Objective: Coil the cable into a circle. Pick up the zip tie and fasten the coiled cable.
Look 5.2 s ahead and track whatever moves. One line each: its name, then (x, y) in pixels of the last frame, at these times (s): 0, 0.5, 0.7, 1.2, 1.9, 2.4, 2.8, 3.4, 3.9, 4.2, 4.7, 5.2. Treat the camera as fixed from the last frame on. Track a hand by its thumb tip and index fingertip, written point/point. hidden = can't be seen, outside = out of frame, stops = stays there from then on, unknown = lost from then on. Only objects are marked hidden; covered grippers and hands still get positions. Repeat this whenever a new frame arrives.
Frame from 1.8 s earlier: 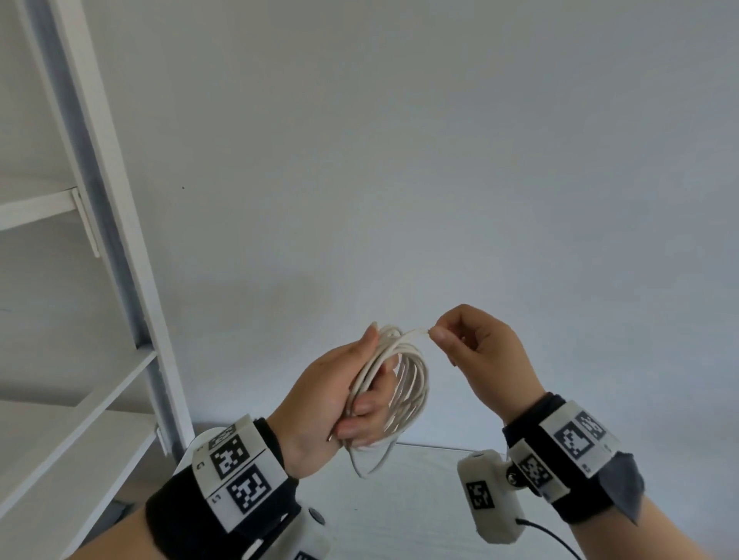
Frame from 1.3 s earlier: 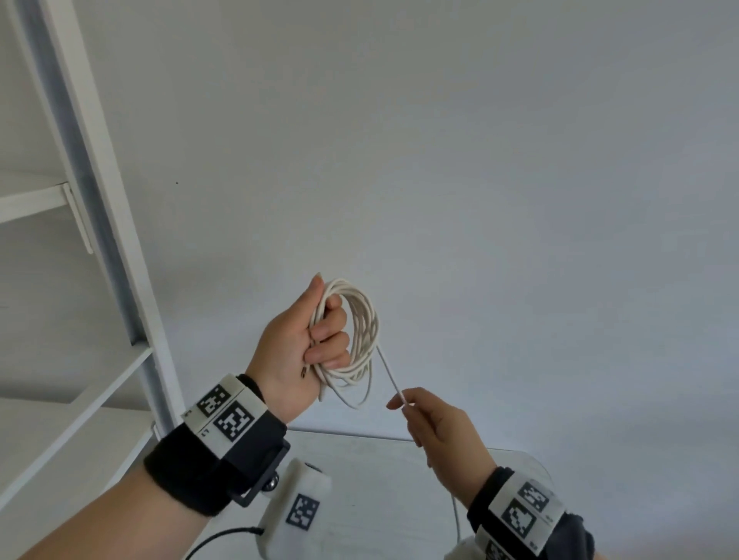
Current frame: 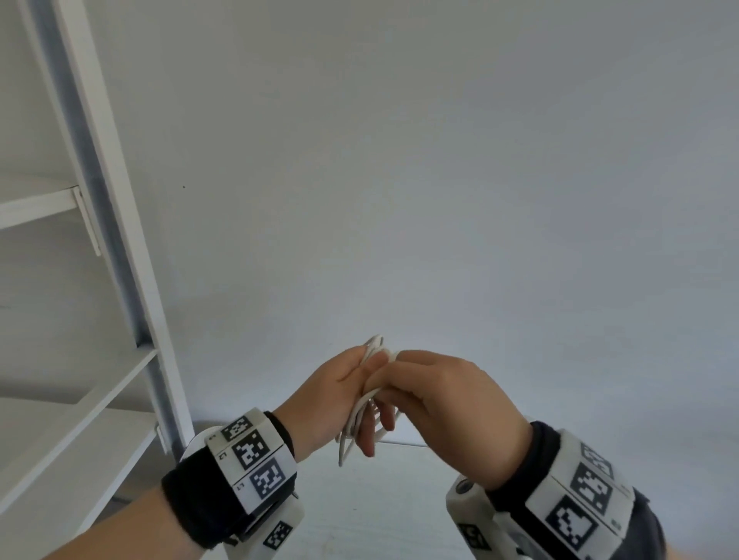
white cable: (365, 404) (395, 419) (395, 415) (389, 383) (381, 377) (388, 389) (382, 422) (376, 447) (343, 506) (291, 546) (243, 558) outside
left hand: (388, 346)/(392, 386) (392, 358)/(392, 410) (383, 339)/(388, 406) (354, 308)/(370, 364) (353, 307)/(364, 357) (366, 324)/(372, 374) (380, 378)/(369, 403) (377, 412)/(378, 426) (336, 457)/(320, 495) (285, 497)/(274, 533) (238, 521)/(221, 549) (187, 548)/outside
right hand: (384, 391)/(363, 408) (392, 374)/(419, 367) (410, 355)/(423, 359) (411, 369)/(407, 371) (388, 392)/(377, 369) (400, 371)/(389, 390) (398, 391)/(396, 417) (392, 399)/(390, 440) (359, 460)/(356, 498) (295, 510)/(285, 528) (320, 474)/(300, 482) (236, 492)/(229, 497)

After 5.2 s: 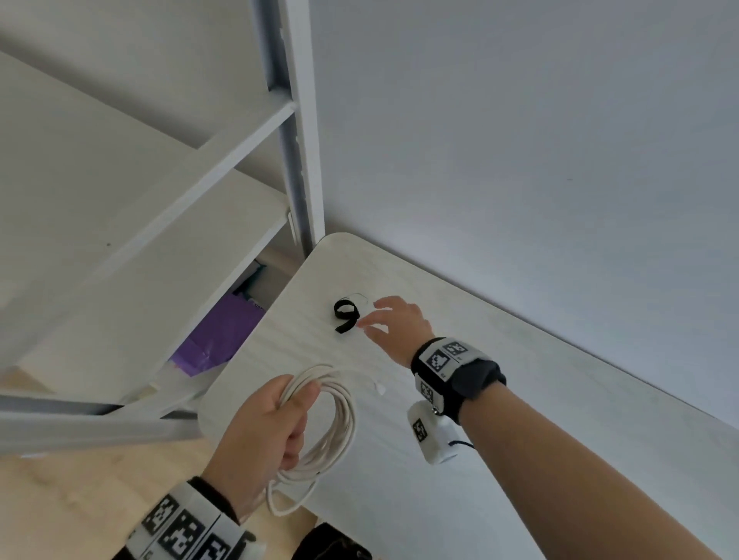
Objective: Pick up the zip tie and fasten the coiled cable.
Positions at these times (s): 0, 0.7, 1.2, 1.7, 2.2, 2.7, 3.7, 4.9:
white cable: (318, 426) (342, 410) (520, 403) outside outside outside outside outside
black cable tie strap: (345, 315) (397, 308) (526, 311) outside outside outside outside outside
left hand: (315, 386)/(296, 411) (344, 369)/(326, 394) (535, 345)/(520, 368) outside outside outside outside outside
right hand: (366, 324)/(357, 324) (411, 310)/(395, 297) (523, 364)/(518, 331) outside unknown

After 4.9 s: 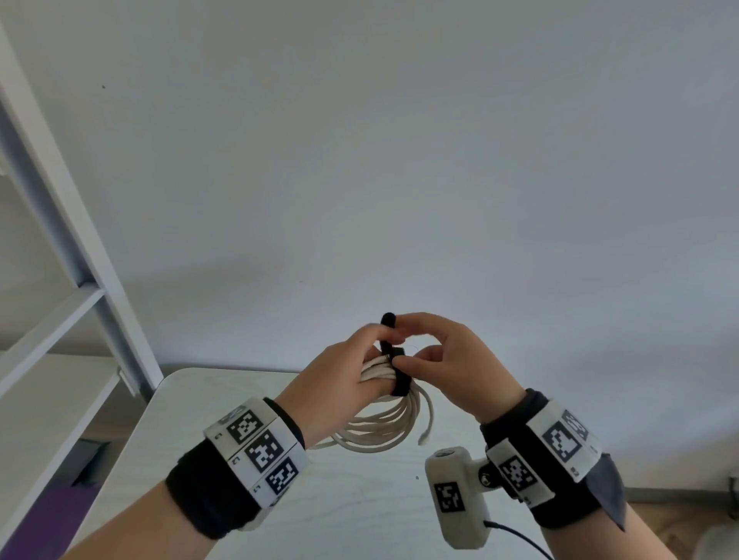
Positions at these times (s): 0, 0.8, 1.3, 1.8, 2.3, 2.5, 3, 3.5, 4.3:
white cable: (376, 411) (385, 416) (380, 400) (372, 400) (361, 398) (361, 394) (367, 399) stops
black cable tie strap: (395, 356) (409, 375) (401, 342) (391, 341) (373, 349) (377, 342) (386, 341) (384, 345) (391, 354)
left hand: (406, 380)/(409, 347) (407, 382)/(408, 362) (400, 349)/(400, 350) (382, 345)/(382, 358) (365, 342)/(364, 351) (367, 334)/(365, 344) (383, 332)/(376, 344) (380, 334)/(375, 345) (383, 343)/(380, 350)
right hand: (395, 357)/(383, 317) (408, 339)/(401, 342) (410, 301)/(401, 306) (405, 301)/(394, 302) (376, 338)/(372, 339) (375, 364)/(376, 366) (378, 357)/(377, 359) (378, 359)/(371, 366) (379, 364)/(382, 339)

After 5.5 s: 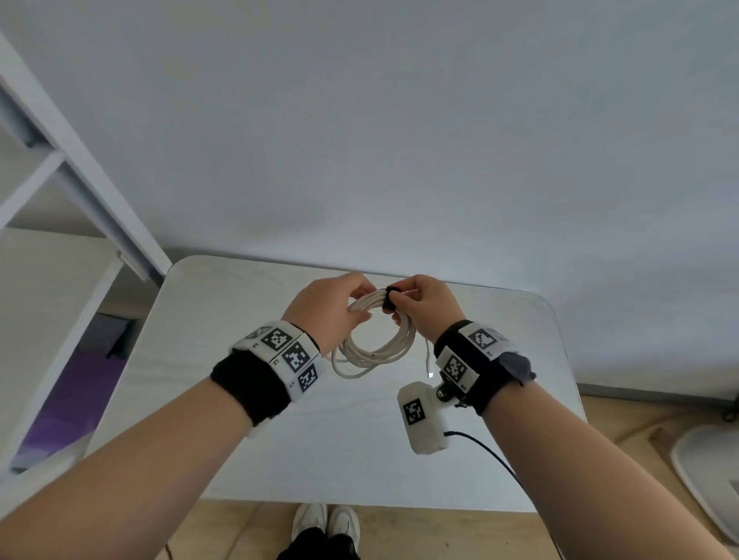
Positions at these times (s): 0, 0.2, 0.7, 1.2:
white cable: (376, 329) (368, 353) (356, 379) (357, 382)
black cable tie strap: (390, 299) (379, 325) (365, 356) (364, 356)
left hand: (371, 310)/(375, 289) (362, 335)/(367, 318) (345, 365)/(348, 351) (345, 365)/(346, 356)
right hand: (393, 293)/(390, 293) (380, 319)/(378, 320) (364, 351)/(361, 352) (360, 352)/(358, 351)

